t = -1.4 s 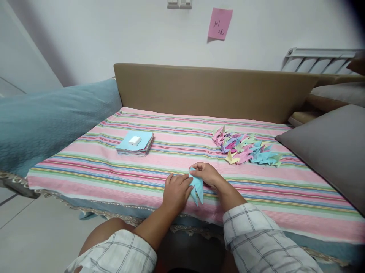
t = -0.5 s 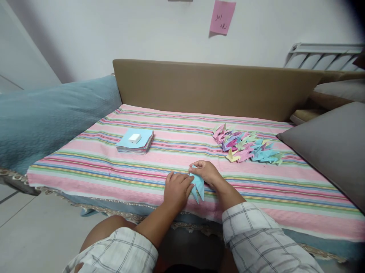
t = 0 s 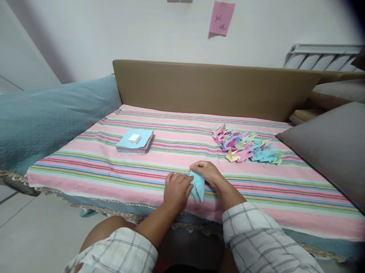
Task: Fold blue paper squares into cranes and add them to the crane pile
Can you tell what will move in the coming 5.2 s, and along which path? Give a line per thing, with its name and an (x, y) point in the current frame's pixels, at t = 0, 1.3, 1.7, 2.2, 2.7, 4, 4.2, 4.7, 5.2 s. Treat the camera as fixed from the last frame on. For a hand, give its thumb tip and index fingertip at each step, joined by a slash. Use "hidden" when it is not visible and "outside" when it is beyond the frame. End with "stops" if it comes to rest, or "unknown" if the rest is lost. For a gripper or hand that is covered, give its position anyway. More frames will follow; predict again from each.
left hand: (192, 185)/(194, 179) (193, 186)/(194, 181) (192, 186)/(199, 179) (192, 185)/(197, 177) (193, 186)/(196, 178) (196, 189)/(200, 190) (195, 193)/(202, 193) (195, 199)/(203, 199) (191, 196)/(205, 192)
right hand: (190, 167)/(191, 168) (199, 168)/(197, 168) (202, 179)/(198, 177) (196, 171)/(197, 172) (199, 167)/(196, 170) (201, 181)/(197, 176) (203, 185)/(199, 176) (202, 188)/(197, 179) (201, 189)/(197, 179)

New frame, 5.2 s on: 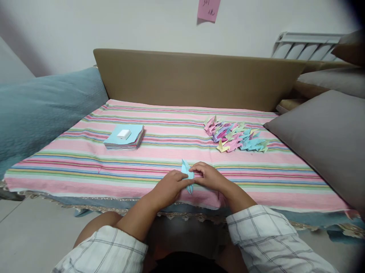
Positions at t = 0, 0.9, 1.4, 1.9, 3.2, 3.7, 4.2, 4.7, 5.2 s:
left hand: (183, 187)/(196, 183) (184, 182)/(192, 179) (188, 183)/(191, 174) (187, 183)/(189, 172) (187, 184)/(191, 174) (187, 184)/(192, 176) (187, 184)/(192, 176) (188, 185)/(193, 180) (190, 187)/(196, 183)
right hand: (193, 180)/(188, 171) (192, 180)/(188, 171) (192, 180)/(187, 174) (191, 174)/(186, 171) (187, 161)/(186, 165) stops

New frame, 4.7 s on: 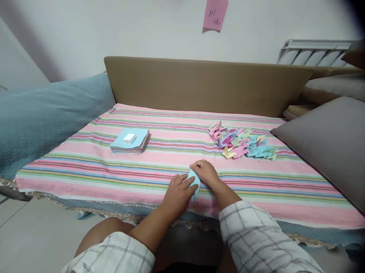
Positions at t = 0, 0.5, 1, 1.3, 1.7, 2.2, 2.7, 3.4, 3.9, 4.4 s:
left hand: (193, 192)/(199, 186) (196, 194)/(202, 190) (196, 192)/(202, 186) (194, 191)/(201, 183) (193, 191)/(201, 180) (193, 191)/(202, 182) (193, 192)/(203, 183) (194, 194)/(202, 186) (190, 196)/(200, 192) (192, 203)/(199, 197)
right hand: (191, 165)/(192, 170) (192, 166)/(193, 170) (192, 167)/(193, 170) (192, 167)/(193, 170) (192, 166)/(193, 170) (192, 167)/(193, 170) (193, 164)/(194, 169) (192, 165)/(195, 169) (196, 164)/(195, 163) (198, 180)/(192, 178)

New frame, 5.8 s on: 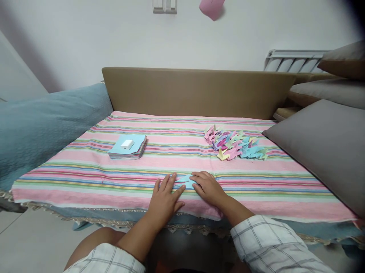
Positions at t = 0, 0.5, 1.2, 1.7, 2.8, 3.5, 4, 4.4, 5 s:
partly folded light blue paper crane: (185, 181) (185, 181) (189, 182) (189, 185) (189, 182) (193, 182) (196, 182) (194, 181) (189, 160)
left hand: (182, 202)/(186, 186) (178, 200)/(179, 186) (184, 187)/(186, 185) (180, 180)/(184, 175) (191, 206)/(194, 184) (190, 207)/(194, 189) (190, 206)/(196, 188) (187, 181)/(189, 174) (189, 157)/(182, 159)
right hand: (194, 185)/(189, 178) (194, 184)/(189, 178) (193, 195)/(192, 185) (195, 180)/(193, 178) (188, 204)/(189, 180) (200, 198)/(195, 188) (207, 189)/(204, 182) (197, 192)/(193, 185) (196, 162)/(197, 158)

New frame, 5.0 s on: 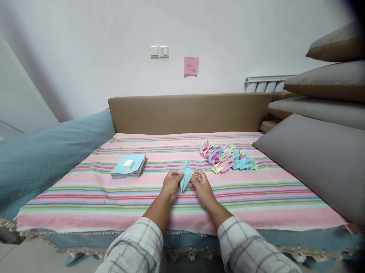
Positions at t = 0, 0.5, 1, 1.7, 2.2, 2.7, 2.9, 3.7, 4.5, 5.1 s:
partly folded light blue paper crane: (186, 175) (183, 152) (183, 155) (182, 154) (183, 154) (184, 151) (185, 152) (186, 155) (186, 156) (186, 159)
left hand: (185, 172)/(179, 175) (183, 150)/(181, 154) (183, 151)/(183, 153) (183, 151)/(182, 153) (183, 151)/(185, 153) (184, 151)/(185, 151) (184, 151)/(185, 152) (183, 151)/(184, 154) (185, 152)/(183, 152) (187, 154)/(184, 157)
right hand: (192, 177)/(193, 173) (188, 151)/(188, 151) (186, 153)/(187, 154) (185, 155)/(186, 154) (186, 154)/(185, 153) (184, 156)/(185, 152) (186, 153)/(186, 151) (189, 152)/(190, 151) (187, 153)/(190, 154) (187, 154)/(187, 156)

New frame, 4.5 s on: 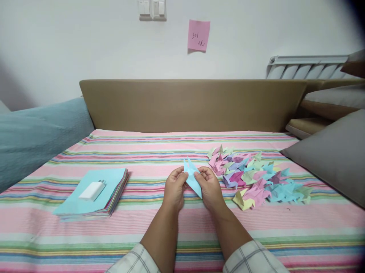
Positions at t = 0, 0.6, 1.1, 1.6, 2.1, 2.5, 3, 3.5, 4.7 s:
partly folded light blue paper crane: (192, 177) (193, 184) (193, 190) (193, 192) (194, 194) (195, 195) (195, 192) (195, 186) (193, 185)
left hand: (190, 172)/(187, 168) (195, 176)/(190, 178) (197, 182)/(192, 184) (199, 184)/(193, 185) (201, 187)/(195, 187) (201, 188)/(196, 189) (201, 187)/(196, 187) (201, 188)/(195, 184) (202, 188)/(192, 178)
right hand: (195, 172)/(198, 172) (194, 174)/(194, 176) (196, 174)/(193, 175) (196, 174)/(195, 176) (199, 171)/(200, 178) (194, 175)/(198, 183) (196, 172)/(195, 176) stops

